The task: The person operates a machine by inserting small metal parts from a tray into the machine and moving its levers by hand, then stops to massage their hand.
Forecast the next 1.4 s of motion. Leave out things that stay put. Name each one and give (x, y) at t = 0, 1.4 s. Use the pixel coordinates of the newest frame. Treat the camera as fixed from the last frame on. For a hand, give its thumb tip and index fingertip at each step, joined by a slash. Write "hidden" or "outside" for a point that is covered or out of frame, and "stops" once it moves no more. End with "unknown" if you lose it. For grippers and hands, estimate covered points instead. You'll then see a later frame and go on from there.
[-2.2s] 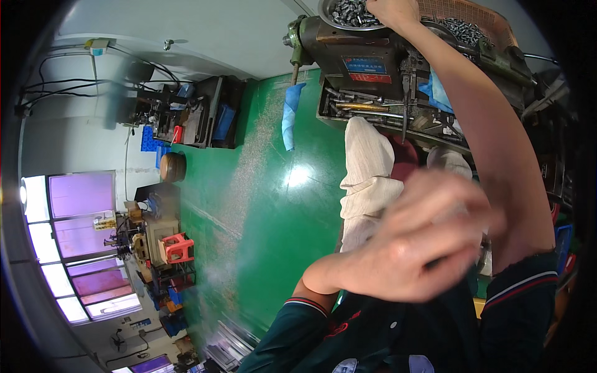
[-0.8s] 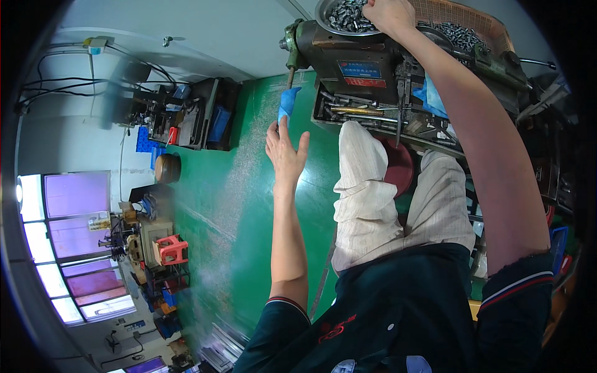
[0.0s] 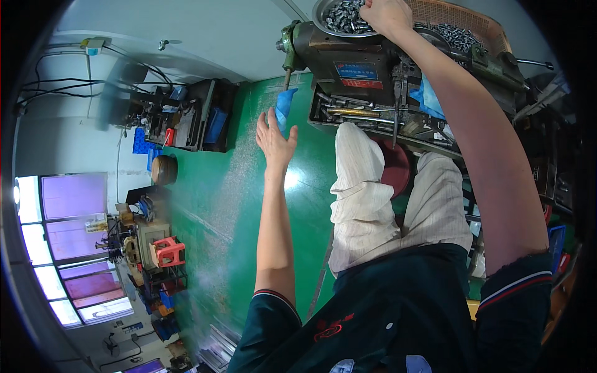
left hand: (294, 128)/(270, 109) (293, 113)/(279, 102)

